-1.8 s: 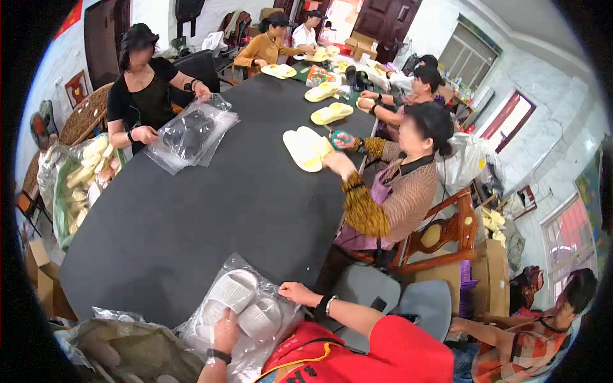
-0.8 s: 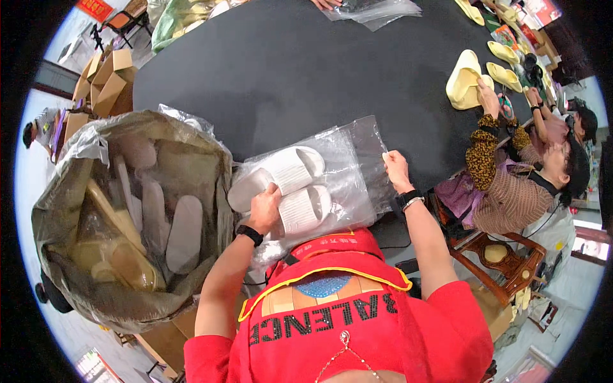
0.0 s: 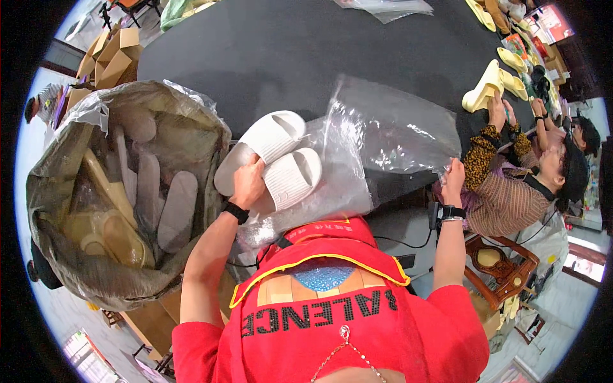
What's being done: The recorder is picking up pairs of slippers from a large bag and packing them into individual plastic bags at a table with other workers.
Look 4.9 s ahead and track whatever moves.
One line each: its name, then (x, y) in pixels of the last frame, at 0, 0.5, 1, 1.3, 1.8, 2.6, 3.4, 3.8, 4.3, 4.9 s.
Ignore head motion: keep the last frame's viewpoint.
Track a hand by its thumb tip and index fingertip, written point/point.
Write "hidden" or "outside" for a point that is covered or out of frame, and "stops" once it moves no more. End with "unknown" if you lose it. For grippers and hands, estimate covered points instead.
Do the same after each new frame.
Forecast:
pair of white slippers: (273, 163) (294, 165) (443, 81) stops
clear plastic bag: (393, 129) (363, 126) (342, 135) (331, 134) (302, 171) (291, 172) stops
left hand: (258, 173)/(265, 162) (281, 157)/(295, 148) (348, 159)/(363, 140) (263, 149)/(248, 132) (251, 217)/(231, 192) (330, 179)/(336, 159) (286, 217)/(294, 205) (264, 227)/(267, 213) (262, 238)/(270, 216) (202, 169)/(198, 158)
right hand: (452, 160)/(447, 160) (403, 167)/(401, 173) (389, 179)/(384, 179) (391, 162)/(383, 159) (371, 178)/(374, 172) (331, 217)/(327, 185) (338, 219)/(324, 198) (329, 222)/(324, 201) (340, 196)/(335, 181) (316, 156)/(319, 136)

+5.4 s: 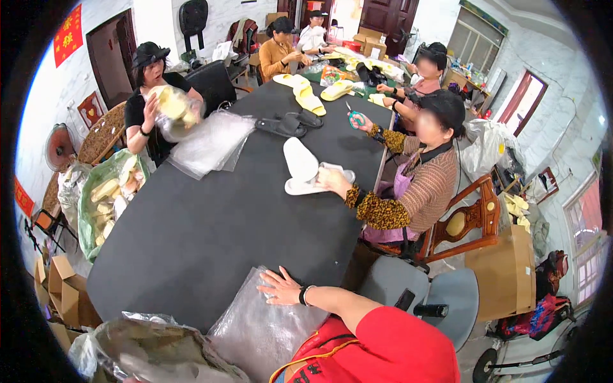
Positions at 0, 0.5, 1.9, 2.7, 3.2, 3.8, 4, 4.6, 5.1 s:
pair of white slippers: hidden (261, 311) (266, 314) (267, 314) (267, 315) (244, 352) (242, 353) (209, 348) (262, 336)
clear plastic bag: hidden (253, 322) (265, 317) (261, 319) (262, 317) (265, 314) (258, 325) stops
left hand: outside outside/(235, 382) (269, 357)/(266, 343) (268, 319)/(267, 317) (270, 321)/(267, 316) (247, 362)/(242, 358) (242, 362)/(237, 357) (215, 365)/(204, 354) (262, 344)/(259, 339)

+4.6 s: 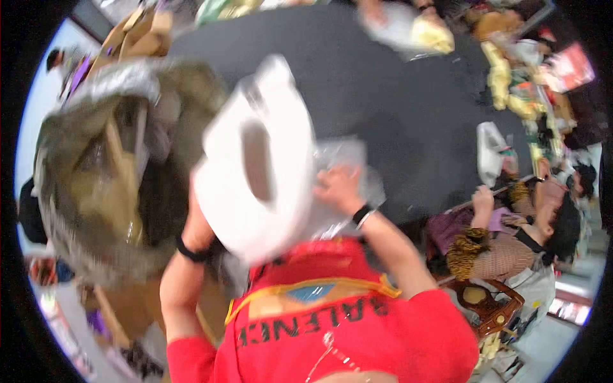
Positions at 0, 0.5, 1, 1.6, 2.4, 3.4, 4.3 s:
pair of white slippers: (257, 163) (282, 196) (306, 186) (303, 174) (462, 130) stops
left hand: (236, 183)/(236, 165) (279, 204)/(281, 199) (301, 192)/(304, 181) (300, 183)/(305, 172) (347, 204)/(360, 187) (292, 200)/(297, 184) (240, 233)/(249, 218)
right hand: (315, 192)/(322, 176) (346, 193)/(355, 173) (338, 225)/(336, 206) (328, 232)/(330, 226) (326, 233)/(323, 214) (323, 223)/(336, 198) (321, 223)/(323, 198)

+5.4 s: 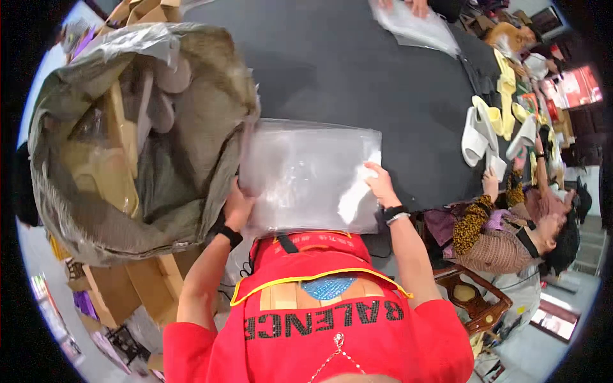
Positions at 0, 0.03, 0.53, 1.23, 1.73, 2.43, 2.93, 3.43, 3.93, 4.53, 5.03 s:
pair of white slippers: (163, 91) (163, 91) (163, 91) (163, 91) (163, 91) (163, 91) (163, 91) (159, 97) (157, 101) (147, 126) (300, 123)
clear plastic bag: (163, 91) (163, 91) (163, 91) (163, 91) (163, 91) (163, 91) (163, 91) (160, 96) (157, 100) (150, 120) (306, 114)
stack of clear plastic bags: (308, 178) (312, 178) (323, 180) stops
left hand: (256, 197)/(236, 177) (257, 198)/(236, 176) (288, 230)/(303, 216) (287, 228)/(304, 215) (287, 229)/(300, 216) (280, 227)/(289, 217) (201, 120)/(195, 113) (188, 103)/(166, 96) (169, 112)/(161, 92) (127, 158)/(125, 153) (246, 147)/(263, 143)
right hand: (369, 180)/(367, 164) (371, 182)/(368, 166) (415, 181)/(428, 175) (525, 322)/(523, 344) (339, 221)/(363, 199) (351, 228)/(367, 207) (355, 184)/(363, 173) (321, 182)/(321, 168) (323, 162)/(329, 147) (326, 162)/(330, 146) (353, 151)/(334, 155)

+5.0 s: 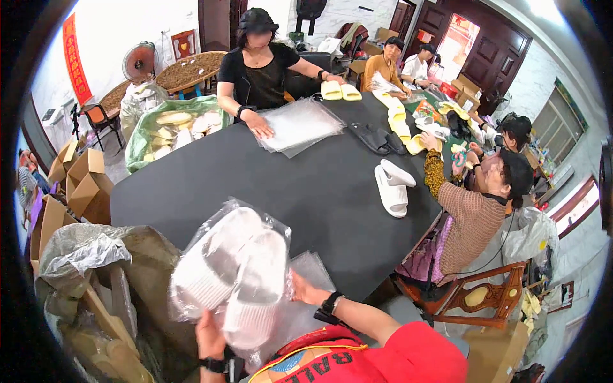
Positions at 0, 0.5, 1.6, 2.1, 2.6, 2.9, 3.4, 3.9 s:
pair of white slippers: (233, 276) (276, 275) (286, 285) (281, 284) (284, 298) (288, 291) (275, 301) (249, 314)
clear plastic bag: (233, 268) (274, 262) (281, 280) (284, 285) (277, 300) (283, 291) (278, 296) (294, 288)
left hand: (204, 309)/(215, 300) (248, 302)/(246, 293) (244, 276)/(236, 266) (241, 297)/(246, 296) (271, 318)/(270, 287) (289, 300)/(282, 291) (263, 311)/(260, 308) (242, 330)/(241, 325)
right hand: (290, 270)/(278, 279) (306, 274)/(307, 268) (326, 286)/(335, 278) (342, 262)/(354, 253) (342, 279)/(340, 282) (345, 296)/(345, 297) (322, 299)/(321, 301) (356, 277)/(355, 278)

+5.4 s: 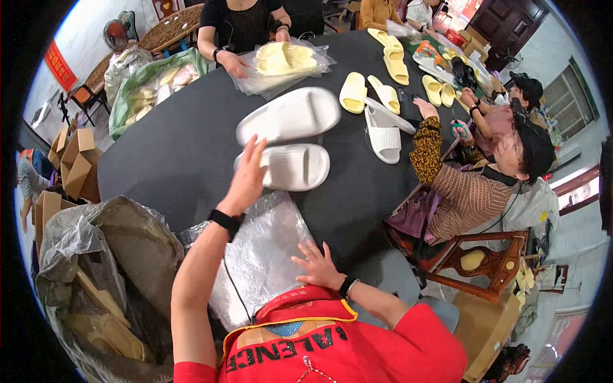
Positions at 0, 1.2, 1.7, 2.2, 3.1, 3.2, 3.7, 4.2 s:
pair of white slippers: (285, 139) (328, 133) stops
yellow slippers in clear bag: (105, 324) (99, 307) (101, 285) (107, 256) (258, 227) (253, 234) (253, 230) (257, 235)
left hand: (262, 169)/(265, 140) (107, 274)/(87, 271) (97, 220)/(88, 211) (86, 290)/(84, 278) (231, 268)/(233, 264) (210, 252)/(205, 243) (209, 254)/(209, 256) (232, 293)/(237, 281)
right hand: (299, 280)/(295, 258) (311, 276)/(311, 251) (300, 278)/(297, 254) (298, 277)/(295, 252) (316, 254)/(311, 245) (317, 246)/(314, 238) (307, 254)/(309, 254) (321, 240)/(323, 233)

